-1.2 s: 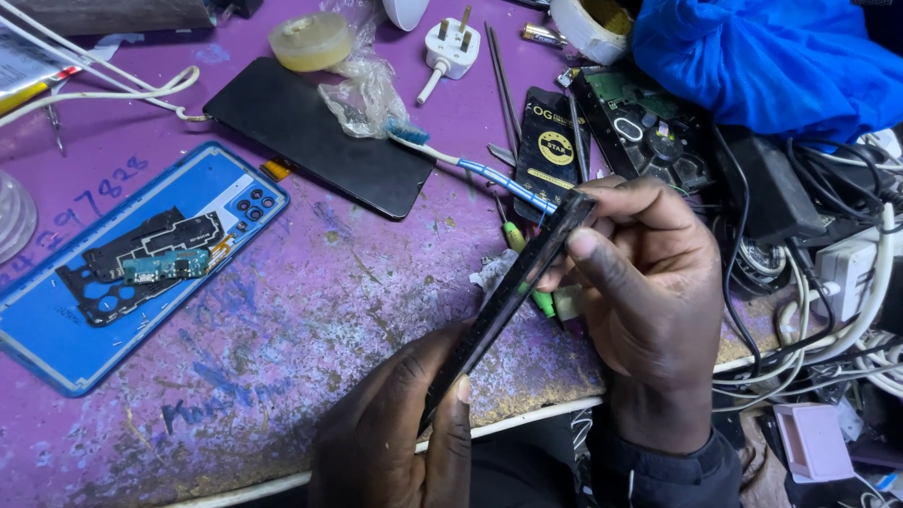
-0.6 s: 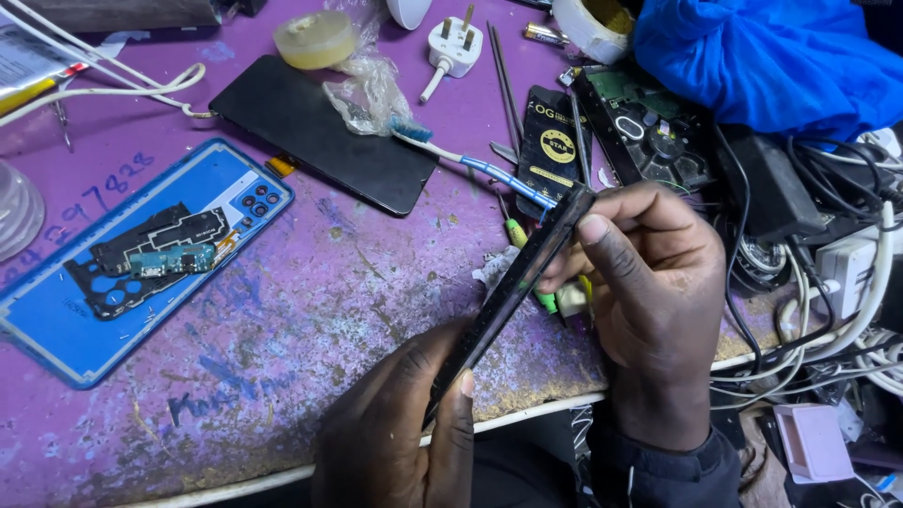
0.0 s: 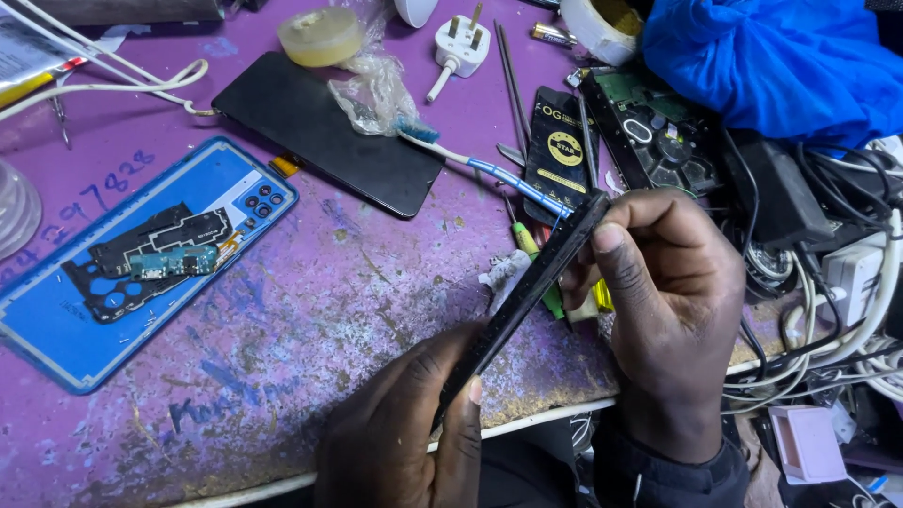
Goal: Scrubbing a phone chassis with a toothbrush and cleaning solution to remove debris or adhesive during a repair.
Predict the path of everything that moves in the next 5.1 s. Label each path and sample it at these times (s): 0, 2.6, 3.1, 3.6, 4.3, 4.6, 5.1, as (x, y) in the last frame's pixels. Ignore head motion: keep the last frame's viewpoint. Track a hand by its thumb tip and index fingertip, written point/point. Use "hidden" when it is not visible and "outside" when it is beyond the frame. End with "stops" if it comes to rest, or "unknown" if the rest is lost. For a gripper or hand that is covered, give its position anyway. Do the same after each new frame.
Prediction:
black and silver phone chassis: (522, 303) (374, 283) (366, 285) (357, 302) stops
blue and white toothbrush: (497, 172) (497, 172) (497, 172) (497, 172) (628, 158) (578, 304) (553, 329)
clear plastic bottle: (11, 205) (11, 205) (11, 205) (11, 205) outside outside (339, 225)
left hand: (474, 383)/(480, 325) (338, 317)/(329, 264) (361, 389)/(334, 247) (336, 388)/(307, 265) outside (13, 221)/outside (258, 263)/(383, 131)

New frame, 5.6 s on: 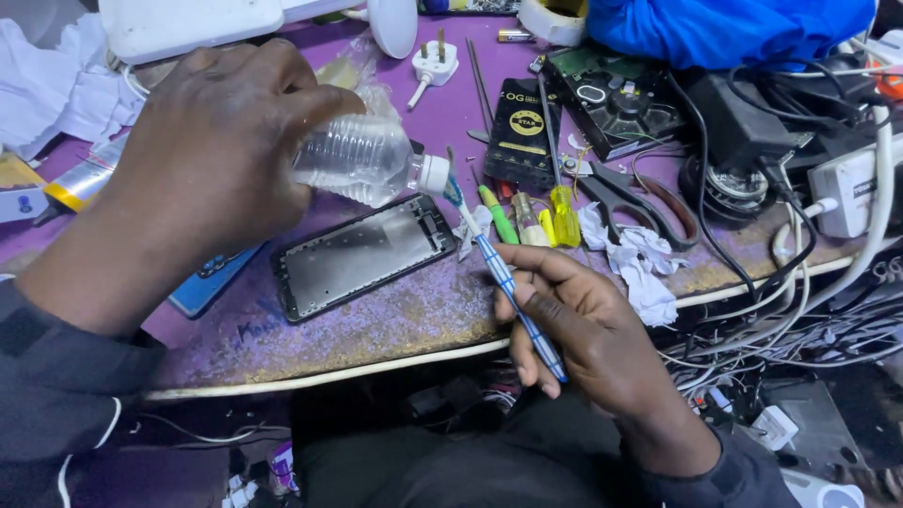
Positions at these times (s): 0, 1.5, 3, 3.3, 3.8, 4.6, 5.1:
blue and white toothbrush: (501, 274) (491, 284) (513, 273) (523, 238) (507, 226) (481, 238) (483, 242)
clear plastic bottle: (339, 155) (335, 163) (150, 110) (43, 186) (114, 219) stops
left hand: (335, 204)/(355, 103) (268, 162)/(354, 112) (211, 162)/(121, 71) (113, 179)/outside (132, 215)/outside (396, 282)/(335, 205) (395, 283)/(331, 208)
right hand: (517, 285)/(490, 253) (507, 301)/(477, 255) (527, 294)/(495, 244) (536, 273)/(507, 223) (511, 273)/(483, 211) (480, 268)/(454, 230) (488, 279)/(457, 234)

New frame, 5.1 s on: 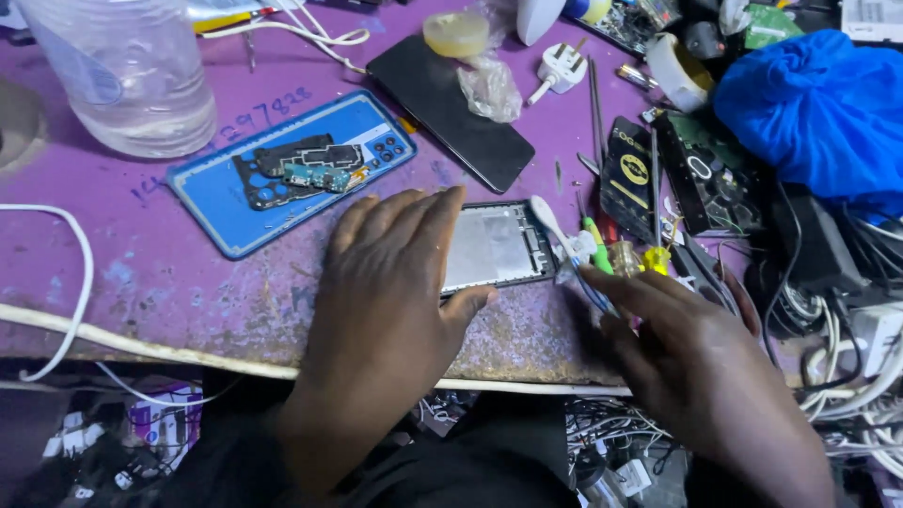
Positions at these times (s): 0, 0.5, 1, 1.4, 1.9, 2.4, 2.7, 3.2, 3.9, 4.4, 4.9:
blue and white toothbrush: (587, 282) (582, 278) (577, 276) (580, 291) (594, 350) (583, 353) (578, 346) (652, 317) (607, 312) (619, 307) (607, 308)
left hand: (493, 298)/(458, 190) (494, 298)/(459, 189) (494, 297)/(457, 187) (494, 296)/(453, 185) (491, 294)/(448, 181) (492, 294)/(448, 185) (492, 293)/(448, 185) (488, 310)/(464, 198) (467, 314)/(475, 205) (463, 315)/(464, 204) (463, 315)/(459, 207)
right hand: (606, 330)/(578, 269) (596, 329)/(575, 269) (590, 324)/(571, 267) (594, 343)/(574, 281) (624, 413)/(588, 342) (622, 424)/(586, 358) (620, 429)/(585, 357) (669, 386)/(658, 309) (655, 335)/(619, 306) (644, 326)/(621, 308) (646, 330)/(616, 310)

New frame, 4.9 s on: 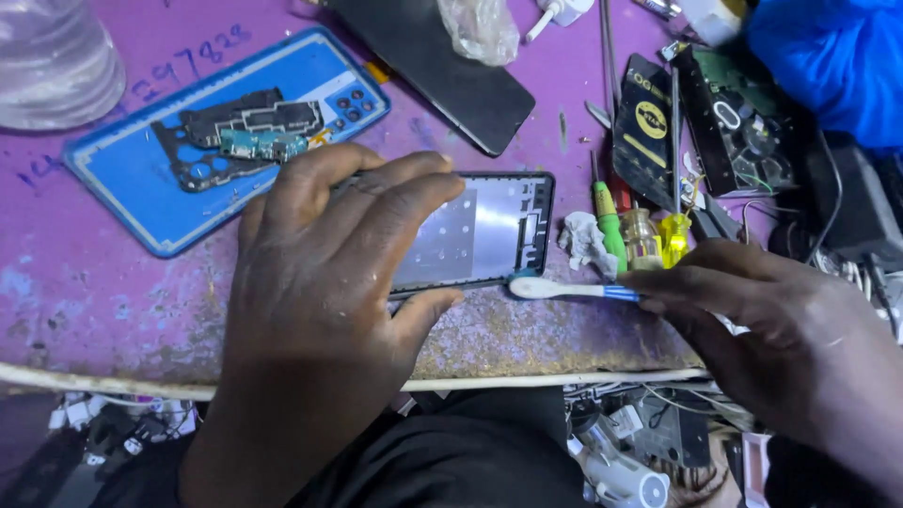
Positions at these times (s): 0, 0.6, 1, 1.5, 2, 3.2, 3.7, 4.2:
black and silver phone chassis: (440, 236) (438, 239) (438, 242) (435, 242) (436, 247) (445, 256) (446, 253) (550, 183)
blue and white toothbrush: (624, 294) (651, 246) (651, 223) (645, 269) (645, 228) (647, 299) (758, 244) (780, 140)
left hand: (457, 314)/(448, 188) (456, 314)/(441, 198) (458, 319)/(442, 211) (460, 317)/(441, 219) (461, 321)/(439, 240) (464, 323)/(450, 249) (469, 322)/(451, 240) (549, 291)/(576, 37)
right hand: (668, 318)/(635, 296) (698, 283)/(666, 256) (683, 255)/(661, 226) (687, 284)/(654, 263) (677, 265)/(652, 236) (688, 324)/(656, 297) (743, 284)/(726, 229) (691, 214)/(687, 238)

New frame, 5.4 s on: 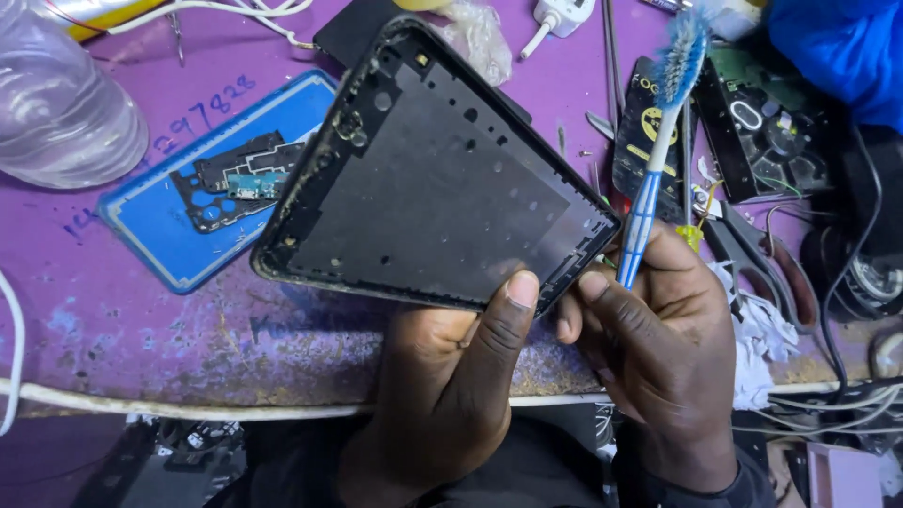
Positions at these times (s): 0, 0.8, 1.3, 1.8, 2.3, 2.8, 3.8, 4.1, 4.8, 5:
black and silver phone chassis: (459, 190) (487, 226) (506, 231) (505, 227) (507, 243) (506, 226) (500, 208) (502, 205) (457, 189) (451, 186)
blue and white toothbrush: (653, 176) (677, 181) (701, 190) (718, 193) (712, 189) (708, 186) (702, 186) (698, 187) (747, 229) (732, 222)
left hand: (524, 284)/(562, 338) (533, 309)/(566, 337) (542, 324)/(574, 334) (544, 329)/(578, 330) (541, 320)/(586, 285) (537, 315)/(557, 322) (540, 303)/(549, 367) (540, 307)/(584, 326) (528, 299)/(458, 403) (524, 294)/(452, 397)
right hand: (589, 273)/(598, 255) (604, 260)/(600, 269) (614, 263)/(614, 250) (620, 266)/(619, 256) (559, 308)/(613, 218) (560, 307)/(620, 221) (553, 302)/(601, 201) (536, 315)/(601, 181) (624, 274)/(613, 255) (566, 305)/(610, 245)

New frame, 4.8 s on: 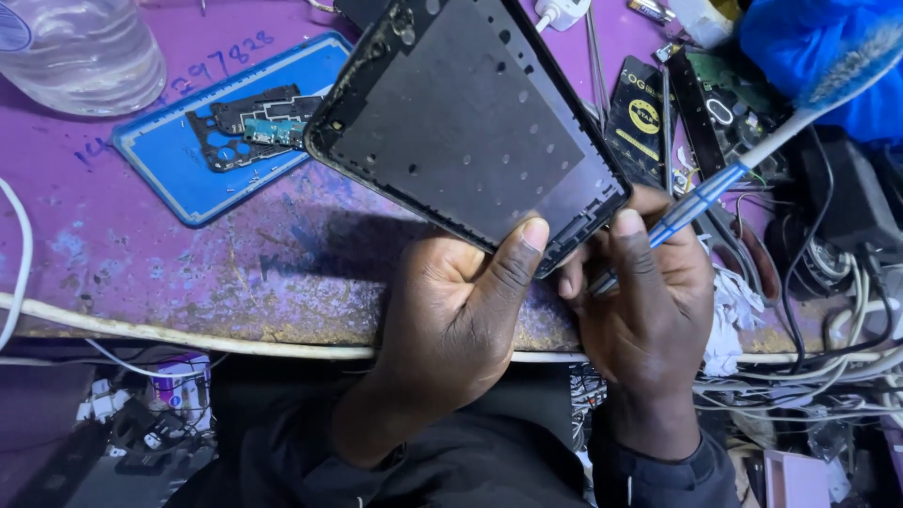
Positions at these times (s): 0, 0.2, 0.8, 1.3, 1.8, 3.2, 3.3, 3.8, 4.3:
black and silver phone chassis: (477, 130) (471, 127) (466, 128) (497, 150) (532, 166) (519, 149) (525, 150) (513, 146) (492, 131)
blue and white toothbrush: (731, 174) (717, 169) (689, 153) (696, 154) (682, 138) (707, 168) (690, 153) (683, 147) (718, 162)
left hand: (540, 228)/(471, 325) (536, 224)/(466, 318) (538, 224)/(474, 320) (548, 231)/(573, 222) (553, 230)/(576, 228) (548, 240)/(572, 233) (549, 237)/(572, 228) (542, 232)/(568, 232) (542, 231)/(537, 288)
right hand: (622, 218)/(611, 205) (568, 250)/(608, 197) (558, 263)/(611, 183) (569, 243)/(598, 190) (552, 245)/(608, 146) (578, 236)/(605, 193) (570, 245)/(608, 177) (559, 243)/(604, 179) (606, 224)/(605, 189)

